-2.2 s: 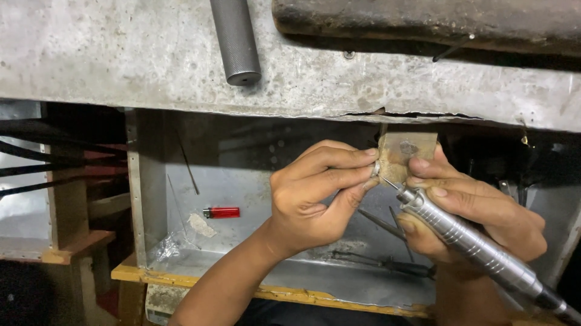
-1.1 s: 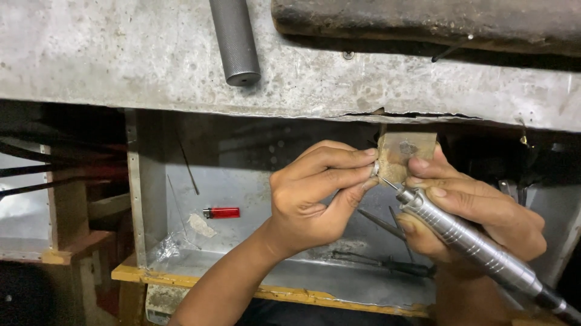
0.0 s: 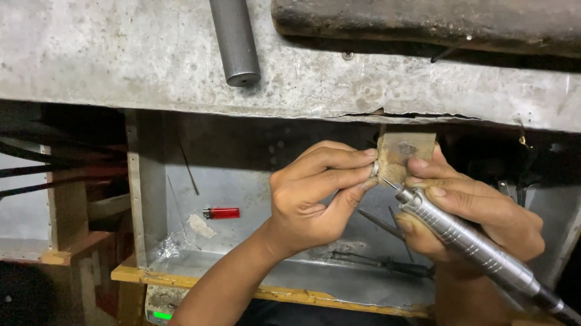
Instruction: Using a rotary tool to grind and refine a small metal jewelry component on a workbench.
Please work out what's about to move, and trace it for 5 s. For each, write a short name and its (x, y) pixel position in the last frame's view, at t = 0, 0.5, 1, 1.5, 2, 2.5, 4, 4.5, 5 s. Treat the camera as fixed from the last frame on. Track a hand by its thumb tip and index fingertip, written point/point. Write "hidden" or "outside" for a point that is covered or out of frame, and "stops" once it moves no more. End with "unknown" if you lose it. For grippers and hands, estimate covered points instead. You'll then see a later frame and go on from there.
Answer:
left hand: (375, 178)/(373, 173) (374, 178)/(372, 173) (374, 178)/(372, 173) (375, 178)/(372, 173) (372, 181)/(371, 172) (372, 179)/(362, 168) (376, 179)/(376, 171) stops
right hand: (396, 222)/(434, 191) (398, 223)/(436, 195) (400, 220)/(435, 192) (397, 220)/(433, 190) (405, 217)/(441, 193) (410, 220)/(444, 191) (392, 218)/(432, 194) stops

